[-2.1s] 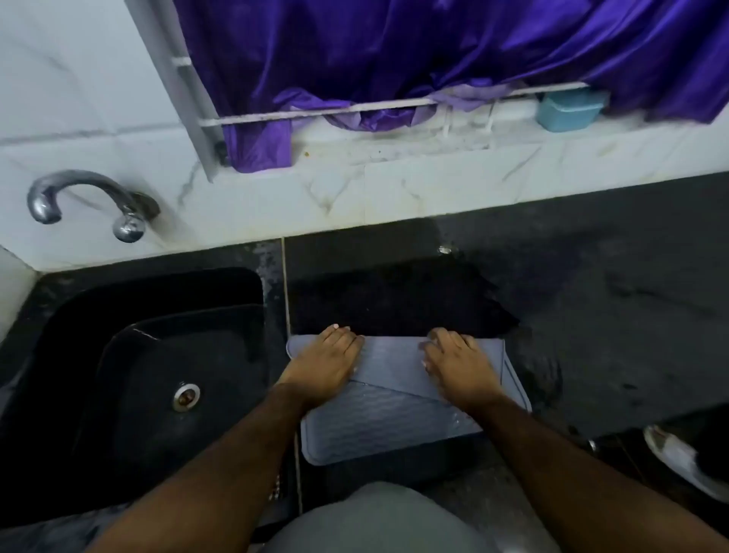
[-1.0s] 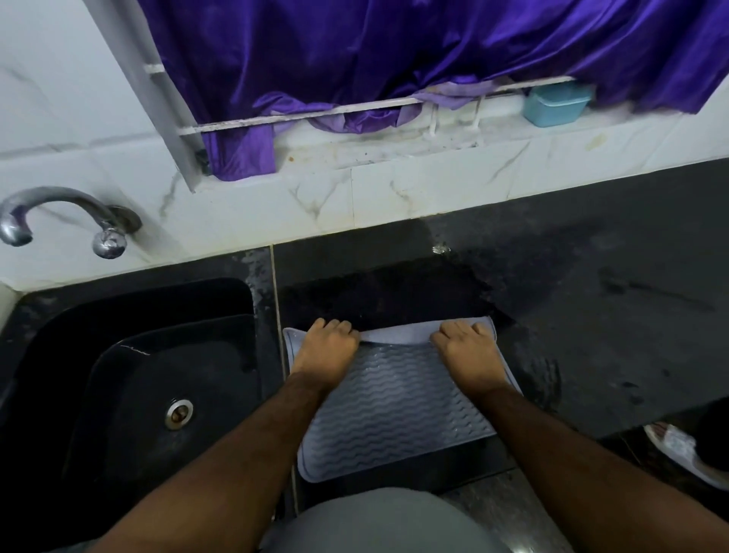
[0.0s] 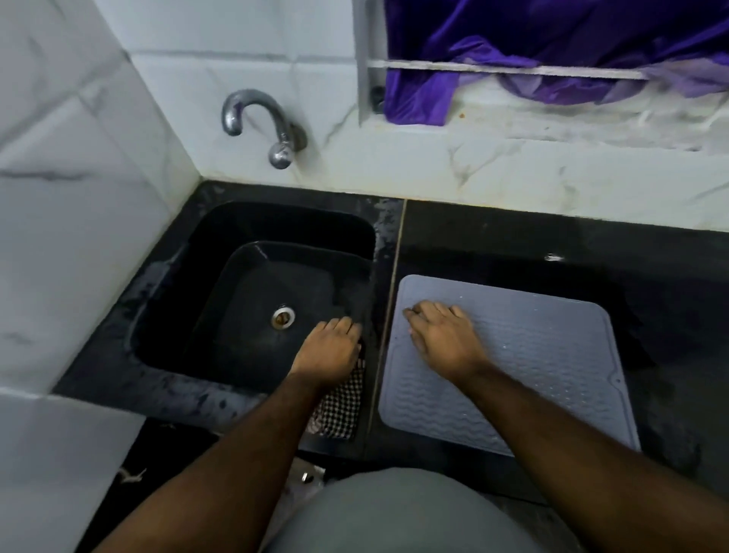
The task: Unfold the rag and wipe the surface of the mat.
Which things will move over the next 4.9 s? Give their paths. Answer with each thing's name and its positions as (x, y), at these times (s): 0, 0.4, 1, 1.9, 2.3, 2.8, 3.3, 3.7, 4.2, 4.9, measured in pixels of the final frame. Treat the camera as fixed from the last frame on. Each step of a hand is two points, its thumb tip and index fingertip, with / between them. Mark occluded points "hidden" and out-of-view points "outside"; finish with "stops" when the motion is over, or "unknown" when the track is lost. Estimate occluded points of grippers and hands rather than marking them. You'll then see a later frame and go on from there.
grey-blue ribbed silicone mat: (509, 363) (509, 363) (509, 363) (509, 363) (509, 363) (509, 363) (509, 363) (511, 355) (493, 361) (491, 357)
black-and-white checkered rag: (341, 401) (333, 401) (331, 348) (403, 225) (485, 250) (663, 311) (587, 314) (518, 291) (561, 291) (576, 326)
left hand: (360, 341)/(360, 328) (323, 370)/(323, 367) (322, 328)/(324, 328) (413, 224)/(399, 214) (473, 268)/(472, 270) (489, 332)/(494, 304) (499, 362)/(499, 313) (496, 359)/(492, 310) (485, 361)/(481, 315) (522, 301)/(525, 287)
right hand: (414, 332)/(406, 310) (343, 380)/(336, 352) (343, 332)/(334, 316) (436, 218)/(406, 250) (501, 243)/(465, 240) (646, 302)/(642, 319) (545, 322)/(571, 302) (484, 303)/(508, 285) (548, 314)/(556, 282) (599, 306)/(588, 316)

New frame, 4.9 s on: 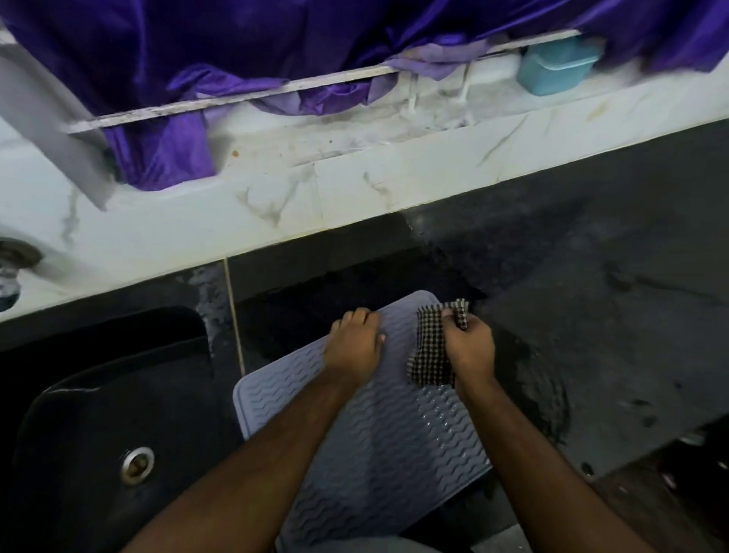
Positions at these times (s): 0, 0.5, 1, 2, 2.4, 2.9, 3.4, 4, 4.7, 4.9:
grey-blue ribbed silicone mat: (374, 416) (382, 401) (386, 401) (389, 403) (381, 407) stops
black-and-white checkered rag: (434, 343) (448, 355) (462, 320) (387, 317) (381, 326) (346, 343) (325, 351) (285, 376) (266, 386) (268, 387)
left hand: (381, 331)/(379, 312) (415, 296)/(410, 300) (403, 318)/(393, 299) (405, 416)/(382, 351) (394, 424)/(362, 354) (347, 448)/(304, 381) (333, 456)/(294, 394) (300, 479)/(262, 412) (296, 480)/(259, 417) (302, 479)/(263, 421)
right hand: (446, 309)/(442, 319) (451, 332)/(455, 333) (464, 292)/(465, 291) (377, 339)/(385, 307) (357, 346)/(369, 311) (315, 377)/(326, 332) (295, 376)/(296, 344) (271, 409)/(253, 378) (280, 408)/(236, 401) (284, 416)/(250, 376)

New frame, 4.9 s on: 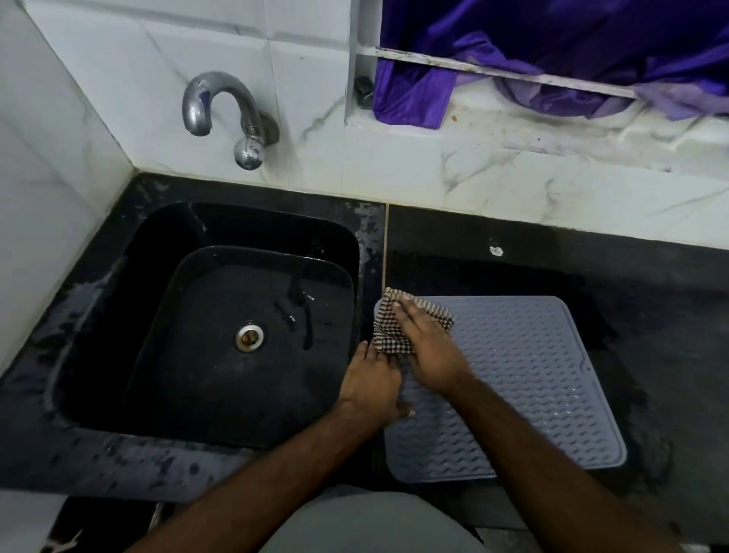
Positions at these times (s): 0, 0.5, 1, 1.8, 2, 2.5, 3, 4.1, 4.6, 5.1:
black-and-white checkered rag: (406, 320) (406, 324) (405, 318) (463, 318) (505, 315) (546, 322) (516, 306) (571, 292) (471, 318) (571, 294)
left hand: (415, 405)/(391, 345) (431, 400)/(395, 339) (431, 408)/(398, 351) (481, 399)/(429, 321) (481, 399)/(435, 317) (484, 398)/(437, 316) (485, 396)/(438, 319) (481, 396)/(439, 322) (467, 385)/(446, 323) (482, 397)/(443, 320)
right hand: (408, 350)/(396, 305) (421, 341)/(386, 324) (405, 331)/(387, 306) (457, 331)/(445, 300) (505, 326)/(488, 302) (548, 338)/(553, 307) (530, 314)/(530, 296) (579, 308)/(580, 282) (446, 325)/(453, 305) (577, 312)/(578, 292)

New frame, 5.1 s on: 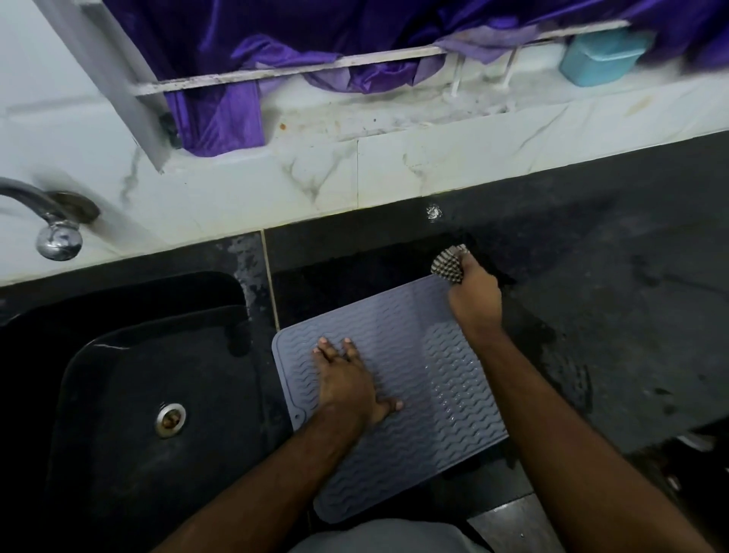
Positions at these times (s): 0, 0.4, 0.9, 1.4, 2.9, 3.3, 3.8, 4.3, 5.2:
black-and-white checkered rag: (452, 263) (383, 316) (451, 257) (357, 330) (322, 336) (279, 342) (303, 378) (303, 375) (289, 362)
right hand: (461, 279)/(459, 259) (356, 333)/(363, 304) (460, 273)/(457, 251) (332, 348)/(342, 331) (329, 355)/(327, 332) (289, 354)/(281, 332) (324, 388)/(291, 392) (318, 400)/(287, 403) (324, 375)/(290, 387)

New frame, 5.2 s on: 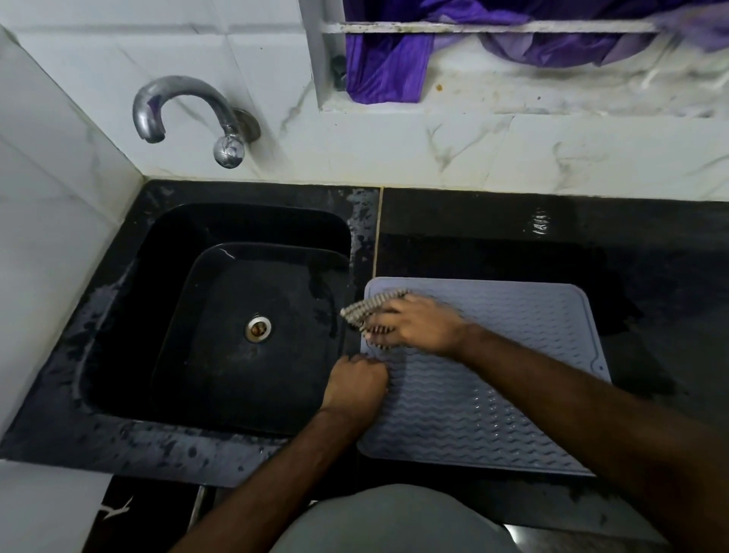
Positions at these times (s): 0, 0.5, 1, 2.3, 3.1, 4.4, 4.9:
black-and-white checkered rag: (376, 314) (398, 303) (412, 287) (412, 313) (413, 278) (488, 320) (425, 349)
left hand: (379, 370)/(378, 372) (385, 372)/(382, 358) (385, 373)/(385, 354) (406, 381)/(396, 360) (404, 381)/(393, 364) (434, 379)/(423, 339) (427, 383)/(417, 351)
right hand: (404, 337)/(370, 336) (416, 316)/(383, 311) (430, 299)/(399, 292) (437, 333)/(404, 323) (427, 278)/(394, 276) (495, 287)/(471, 299) (431, 346)/(415, 323)

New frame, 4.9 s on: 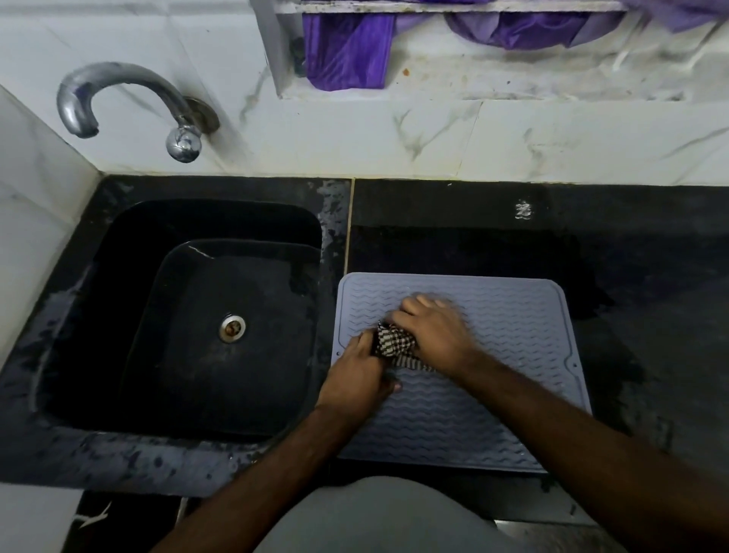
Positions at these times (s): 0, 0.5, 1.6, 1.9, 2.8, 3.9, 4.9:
black-and-white checkered rag: (399, 345) (419, 262) (402, 349) (404, 339) (444, 330) (485, 290) (504, 318)
left hand: (400, 381)/(390, 348) (399, 381)/(382, 352) (399, 383)/(393, 338) (424, 379)/(397, 336) (416, 389)/(386, 356) (409, 388)/(394, 349) (419, 377)/(396, 352)
right hand: (405, 342)/(388, 320) (418, 269)/(414, 251) (407, 340)/(394, 315) (395, 337)/(399, 317) (445, 327)/(437, 307) (497, 283)/(494, 269) (521, 313)/(511, 291)

